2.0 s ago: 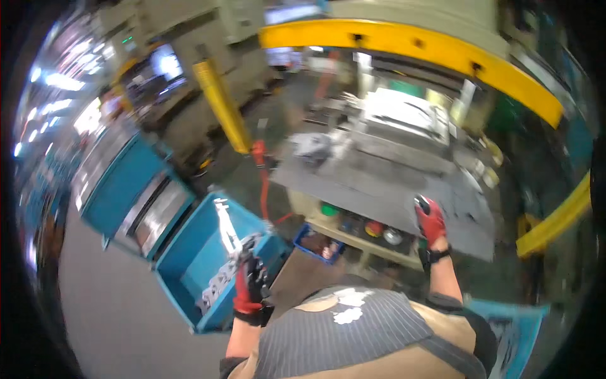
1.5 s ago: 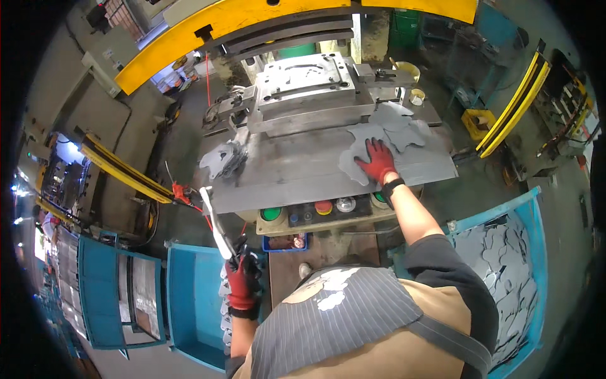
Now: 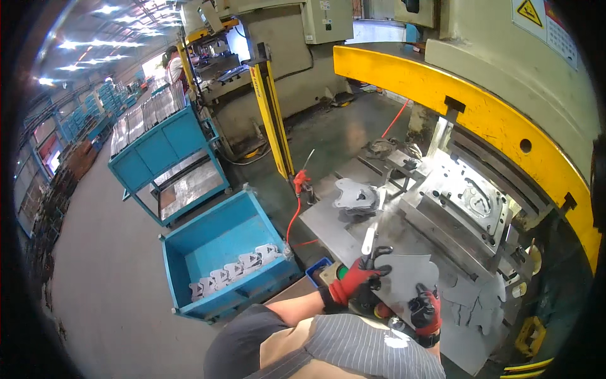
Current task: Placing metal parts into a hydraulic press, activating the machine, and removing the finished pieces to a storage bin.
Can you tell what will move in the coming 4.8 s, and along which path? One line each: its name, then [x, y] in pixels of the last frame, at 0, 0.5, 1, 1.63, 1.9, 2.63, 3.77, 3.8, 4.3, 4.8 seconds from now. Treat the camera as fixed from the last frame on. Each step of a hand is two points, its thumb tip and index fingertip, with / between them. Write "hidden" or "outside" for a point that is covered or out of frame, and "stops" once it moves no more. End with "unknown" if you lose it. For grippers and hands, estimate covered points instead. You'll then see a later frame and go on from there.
metal gripping tongs: [372, 232] [378, 219] [368, 213] [345, 214] [333, 209] [318, 207] hidden hidden hidden [255, 227]
flat gray metal blank: [407, 278] [398, 273] [390, 259] [478, 195] stops
left hand: [388, 269]/[389, 251] [388, 258]/[390, 240] [376, 248]/[381, 233] [350, 243]/[354, 234] [342, 244]/[345, 233] [322, 246]/[327, 243] [329, 277]/[333, 270] [331, 277]/[334, 270] [329, 274]/[337, 270] [274, 233]/[279, 234]
right hand: [424, 293]/[426, 280] [416, 290]/[416, 281] [406, 287]/[410, 273] [490, 205]/[488, 206] [491, 206]/[494, 209] [491, 214]/[495, 206] [415, 354]/[418, 353] [414, 355]/[418, 354] [415, 354]/[421, 349] [460, 315]/[481, 306]

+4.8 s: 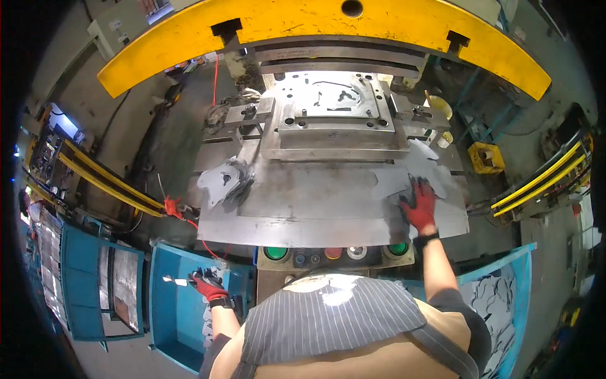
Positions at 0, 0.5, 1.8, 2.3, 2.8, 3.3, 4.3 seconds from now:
metal gripping tongs: [178, 281] [255, 184] [214, 206] [199, 204] [194, 183] [189, 213] [205, 212]
flat gray metal blank: [336, 97] [336, 97] [215, 185] stops
flat gray metal blank: [398, 183] [378, 213] [374, 229] [387, 186] [336, 95] [322, 96] [331, 98]
left hand: [194, 272]/[198, 268] [260, 200]/[265, 194] [220, 223]/[227, 220] [202, 224]/[213, 219] [209, 204]/[206, 203] [209, 233]/[206, 225] [230, 236]/[224, 225]
right hand: [404, 201]/[417, 181] [358, 249]/[374, 213] [374, 249]/[372, 236] [409, 209]/[403, 201] [356, 94]/[354, 89] [330, 96]/[341, 82] [318, 107]/[326, 97]

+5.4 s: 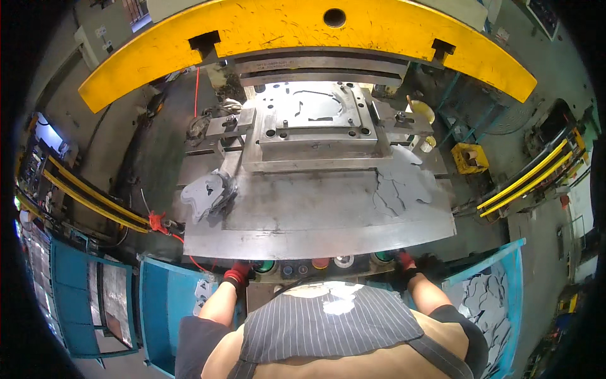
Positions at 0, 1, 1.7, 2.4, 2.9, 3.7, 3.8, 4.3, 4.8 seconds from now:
metal gripping tongs: hidden hidden [191, 229] [313, 117] [231, 191] [218, 215] [243, 214] [246, 217] [247, 217]
flat gray metal blank: [317, 106] [317, 106] [317, 106] [321, 103] [242, 146] [204, 193] stops
flat gray metal blank: [393, 191] [393, 191] [394, 189] [403, 202] [400, 195] [362, 144] [328, 116] [308, 106] [323, 106]
left hand: [255, 265]/[251, 257] [229, 269]/[235, 267] [212, 253]/[205, 248] [305, 127]/[311, 129] [238, 222]/[241, 215] [230, 236]/[234, 228] [253, 235]/[253, 228] [258, 240]/[254, 232] [256, 240]/[252, 234]
right hand: [393, 255]/[391, 249] [409, 248]/[410, 249] [379, 199]/[393, 179] [383, 224]/[392, 201] [415, 206]/[415, 192] [394, 159]/[389, 153] [360, 118]/[359, 118] [329, 106]/[336, 100] [346, 104]/[356, 91]

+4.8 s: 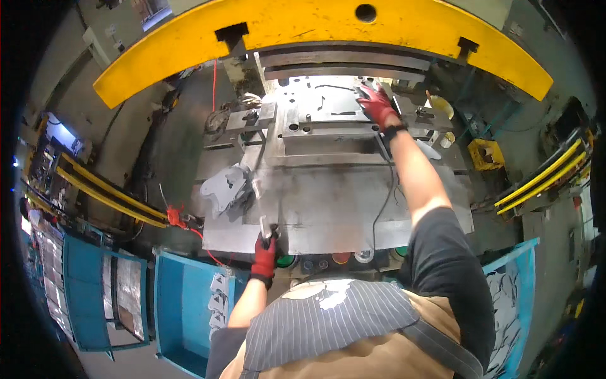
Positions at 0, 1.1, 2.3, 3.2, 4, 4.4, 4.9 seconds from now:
metal gripping tongs: [262, 216] hidden [195, 304] [305, 121] [261, 148] [217, 223] [228, 225]
flat gray metal blank: [338, 100] [338, 100] [338, 100] [338, 100] [278, 108] [217, 197] [216, 195]
flat gray metal blank: hidden [416, 180] [417, 181] [426, 193] [416, 212] [383, 199] [344, 109]
left hand: [273, 239]/[268, 233] [271, 266]/[273, 265] [198, 291]/[204, 289] [302, 150]/[304, 143] [271, 175]/[268, 167] [226, 235]/[234, 236] [250, 252]/[251, 239]
right hand: [357, 98]/[365, 85] [404, 248]/[402, 242] [410, 178]/[427, 162] [435, 199]/[440, 188] [431, 226]/[426, 218] [403, 213]/[399, 203] [369, 122]/[363, 111]

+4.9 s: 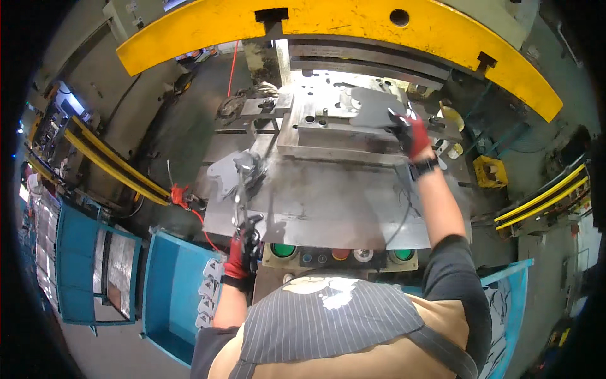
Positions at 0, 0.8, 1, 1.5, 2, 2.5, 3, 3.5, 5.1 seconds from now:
metal gripping tongs: [241, 201] [251, 206] [207, 204] hidden hidden hidden [181, 280] [191, 218] [224, 193]
flat gray metal blank: [374, 107] [354, 98] [362, 100] [362, 100] [362, 100] [362, 100] [362, 100] [362, 100] [231, 171]
flat gray metal blank: hidden hidden hidden [439, 192] [439, 192] [439, 192] [439, 192] [429, 191] [414, 194]
left hand: [258, 231]/[261, 219] [263, 233]/[268, 226] [238, 234]/[236, 223] [257, 254]/[261, 253] [268, 250]/[270, 249] [268, 246]/[268, 244] [189, 266]/[193, 267] [215, 246]/[214, 242] [228, 209]/[239, 209]
right hand: [395, 124]/[392, 113] [361, 94]/[377, 85] [392, 103]/[393, 90] [414, 267]/[415, 259] [408, 253]/[409, 245] [406, 250]/[407, 243] [443, 207]/[451, 209] [427, 188]/[433, 189] [433, 213]/[431, 205]

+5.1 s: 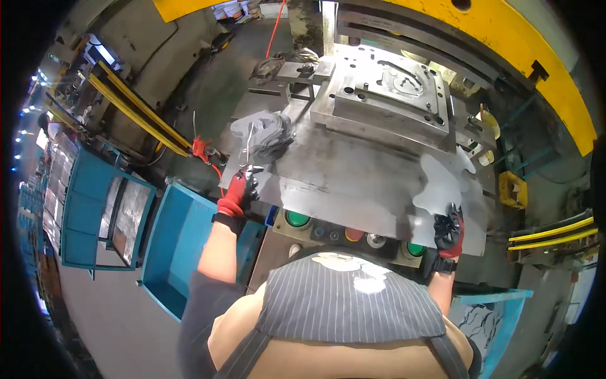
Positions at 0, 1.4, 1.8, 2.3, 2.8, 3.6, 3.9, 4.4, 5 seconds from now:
metal gripping tongs: [246, 152] [256, 166] [234, 222] hidden hidden [185, 227] [181, 203] [379, 88] [381, 74]
flat gray metal blank: [438, 189] [394, 82] [400, 81] [400, 81] [400, 81] [400, 81] [400, 81] [400, 81] [373, 64]
flat gray metal blank: hidden hidden [452, 188] [452, 188] [452, 188] [452, 188] [451, 186] [435, 209] [427, 218]
left hand: [247, 168]/[259, 170] [266, 197]/[273, 192] [249, 244]/[248, 239] [282, 223]/[287, 213] [279, 223]/[284, 214] [200, 222]/[204, 220] [204, 216]/[199, 208] [371, 112]/[372, 108] [379, 94]/[374, 94]
right hand: [454, 214]/[453, 205] [411, 85]/[417, 73] [461, 266]/[460, 261] [418, 254]/[419, 246] [414, 252]/[415, 244] [457, 173]/[468, 166] [443, 163]/[455, 154] [404, 216]/[428, 201] [398, 247]/[421, 217]

